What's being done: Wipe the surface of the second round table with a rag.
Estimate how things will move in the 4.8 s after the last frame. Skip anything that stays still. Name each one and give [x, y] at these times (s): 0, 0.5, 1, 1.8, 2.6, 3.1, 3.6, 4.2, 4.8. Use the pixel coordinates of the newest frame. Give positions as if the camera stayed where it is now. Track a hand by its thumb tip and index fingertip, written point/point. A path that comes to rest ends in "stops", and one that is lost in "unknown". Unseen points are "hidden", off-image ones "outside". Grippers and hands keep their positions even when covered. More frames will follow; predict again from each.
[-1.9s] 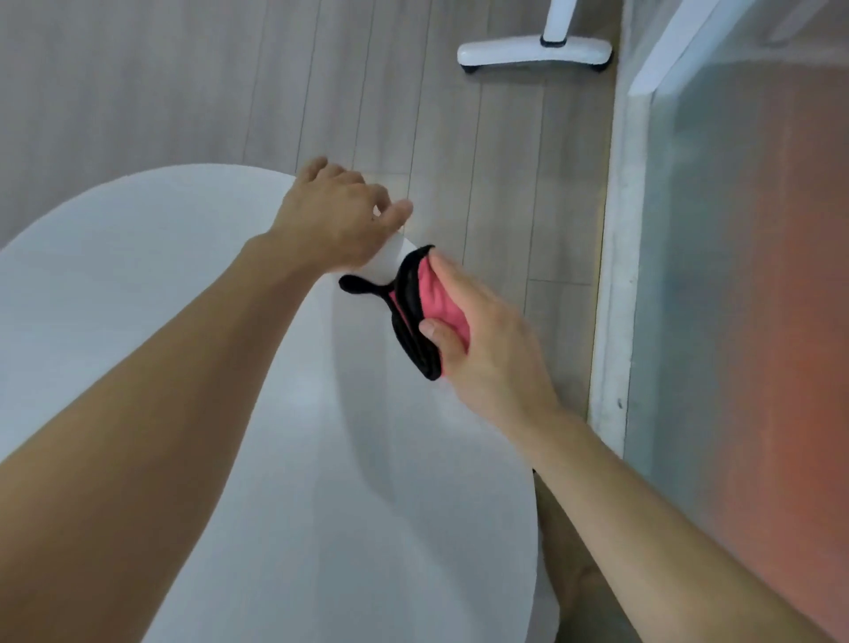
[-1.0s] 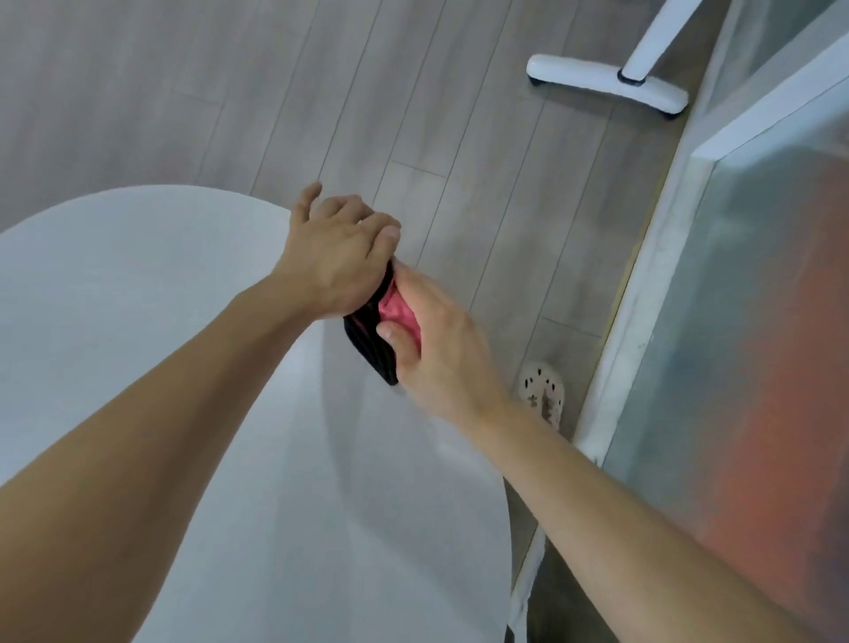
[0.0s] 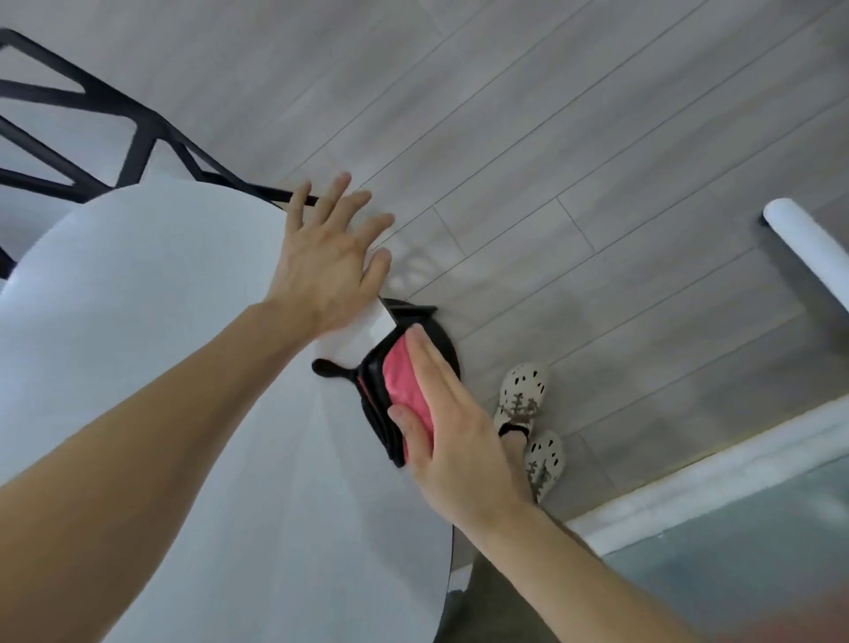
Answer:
pink rag with black trim: [403, 384] [313, 274] [281, 249] [197, 223] [90, 255] [80, 249] [53, 229] [30, 305] [14, 433]
left hand: [380, 249]/[381, 221] [285, 176]/[283, 194] [218, 168]/[229, 190] [154, 167]/[191, 184] [55, 255]/[97, 275] outside/[22, 337] [11, 346]/[52, 356] outside/[25, 395] outside/[45, 459]
right hand: [396, 398]/[414, 327] [321, 286]/[320, 219] [286, 264]/[269, 200] [199, 227]/[167, 178] [90, 254]/[86, 225] [82, 253]/[62, 238] [61, 237]/[34, 235] [30, 315]/outside [6, 433]/outside

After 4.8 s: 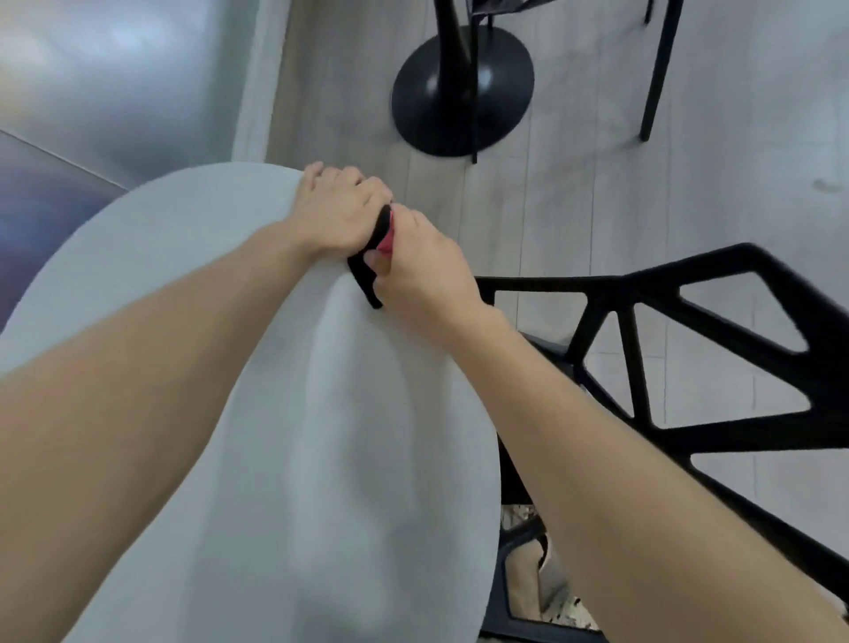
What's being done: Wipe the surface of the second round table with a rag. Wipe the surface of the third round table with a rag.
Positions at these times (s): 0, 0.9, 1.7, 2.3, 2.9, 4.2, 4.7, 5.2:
pink rag with black trim: [378, 252] [464, 347] outside outside hidden hidden outside outside
left hand: [376, 194]/[381, 208] [311, 360]/[315, 346] outside outside unknown
right hand: [374, 255]/[387, 219] [459, 354]/[459, 354] outside outside unknown

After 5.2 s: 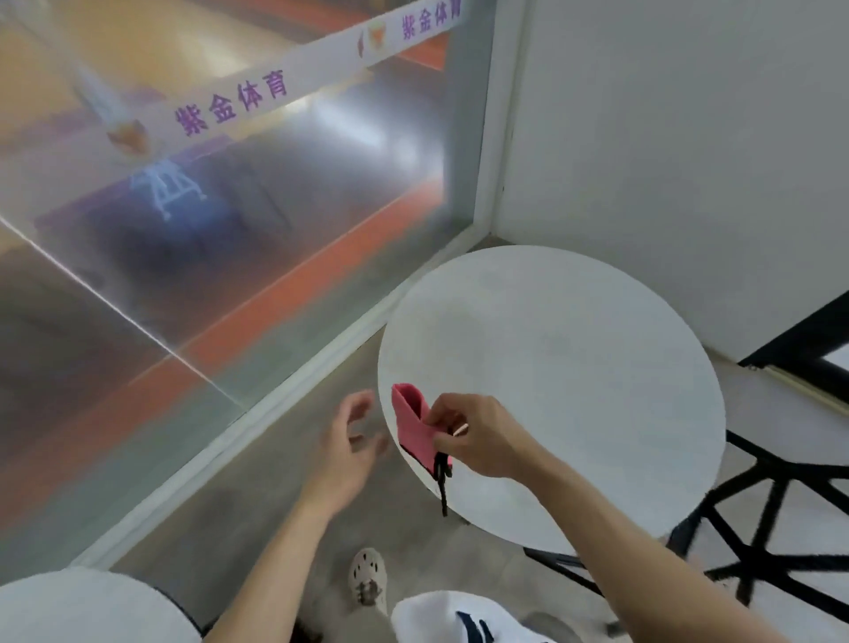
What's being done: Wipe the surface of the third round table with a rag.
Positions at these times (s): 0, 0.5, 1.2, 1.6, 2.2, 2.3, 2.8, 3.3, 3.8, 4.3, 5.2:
pink rag with black trim: [418, 428] [442, 356] [503, 336] [505, 289] [550, 274] [536, 278] [508, 307] [510, 291] [416, 361] [430, 345] [519, 297]
left hand: [389, 436]/[382, 396] [435, 346]/[441, 336] [535, 320]/[531, 328] [517, 274]/[516, 279] [555, 258]/[552, 262] [535, 252]/[533, 258] [537, 242]/[553, 260] [506, 260]/[560, 279] [499, 256]/[551, 280] [539, 273]/[582, 310] [538, 274]/[586, 313]
right hand: [440, 436]/[429, 433] [484, 347]/[476, 345] [533, 352]/[527, 359] [498, 305]/[503, 299] [523, 285]/[528, 284] [497, 292]/[506, 292] [542, 294]/[547, 317] [534, 273]/[548, 294] [439, 360]/[441, 393] [453, 347]/[433, 375] [533, 284]/[548, 303]

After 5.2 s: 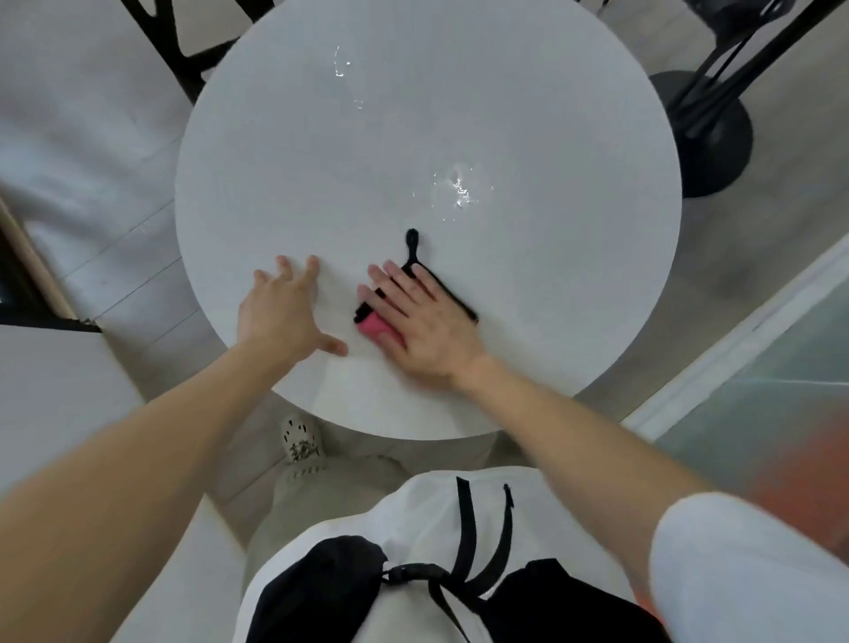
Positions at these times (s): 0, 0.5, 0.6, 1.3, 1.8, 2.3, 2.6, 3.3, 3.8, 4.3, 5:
pink rag with black trim: [411, 309] [408, 312] [435, 317] [491, 290] [383, 292] [386, 229] [515, 140] [482, 106] [474, 31] [398, 44] [320, 40]
left hand: [357, 357]/[314, 251] [355, 356]/[315, 251] [355, 356]/[315, 254] [357, 360]/[321, 259] [353, 353]/[304, 246] [353, 349]/[302, 241] [354, 341]/[304, 235] [357, 271]/[283, 200] [341, 233]/[249, 147] stops
right hand: [378, 329]/[368, 283] [359, 321]/[356, 275] [397, 330]/[384, 285] [450, 297]/[443, 245] [350, 312]/[329, 273] [350, 230]/[353, 184] [487, 134]/[500, 93] [450, 92]/[478, 54] [441, 29]/outside [367, 51]/[356, 4] [292, 30]/outside

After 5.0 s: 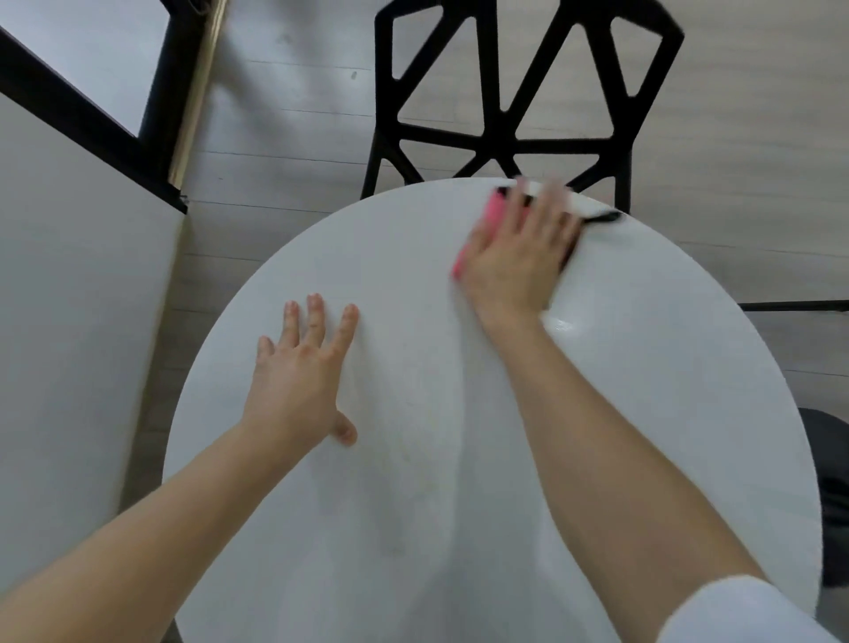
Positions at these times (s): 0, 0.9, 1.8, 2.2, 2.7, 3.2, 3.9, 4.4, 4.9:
pink rag with black trim: [511, 241] [437, 239] [737, 502] [598, 266] [720, 423] [688, 480] outside [676, 548] [685, 435]
left hand: [362, 436]/[351, 290] [363, 439]/[351, 290] [509, 482]/[558, 332] [507, 473]/[561, 336] [505, 479]/[559, 338] [503, 481]/[558, 338] [492, 553]/[557, 413] [495, 554]/[566, 414] [494, 554]/[569, 416]
right hand: [490, 219]/[531, 181] [407, 230]/[415, 178] [718, 467]/[783, 444] [579, 240]/[614, 201] [714, 392]/[771, 376] [663, 448]/[715, 414] outside [643, 506]/[692, 478] [655, 402]/[686, 362]

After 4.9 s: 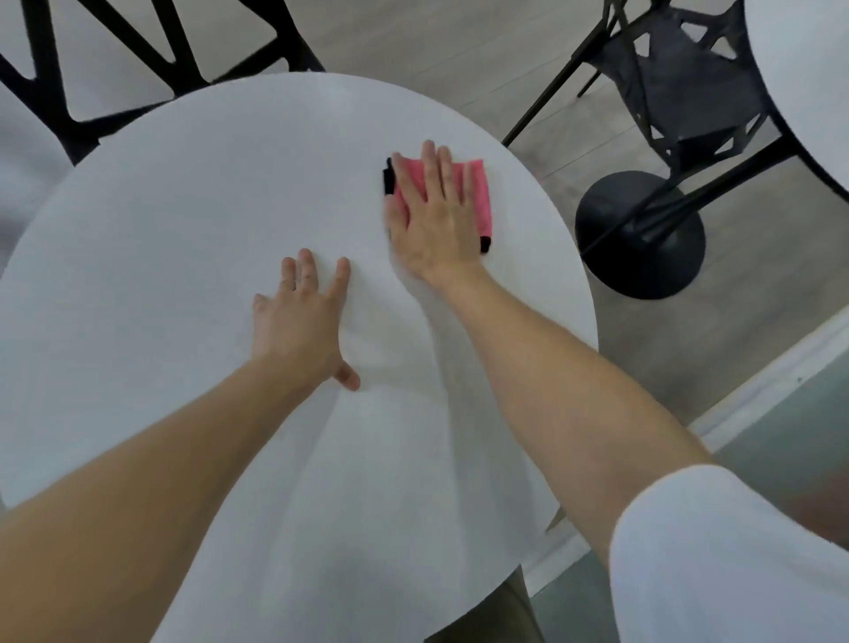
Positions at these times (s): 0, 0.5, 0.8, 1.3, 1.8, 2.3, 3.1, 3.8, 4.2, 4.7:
pink rag with black trim: [439, 206] [508, 217] [459, 354] [265, 354] [89, 341] [29, 338] [163, 138] [155, 299] [414, 248] [356, 294]
left hand: [367, 385]/[342, 244] [368, 383]/[343, 243] [371, 383]/[328, 273] [110, 414]/[76, 400] [103, 424]/[49, 412] [97, 429]/[43, 413] [93, 433]/[57, 420] [90, 441]/[60, 425] [93, 441]/[64, 420] [100, 436]/[68, 416]
right hand: [394, 192]/[405, 153] [464, 207]/[473, 165] [434, 395]/[399, 356] [251, 407]/[200, 377] [76, 398]/[24, 378] [1, 398]/outside [108, 161]/[95, 114] [111, 341]/[94, 286] [362, 234]/[397, 191] [309, 304]/[322, 252]

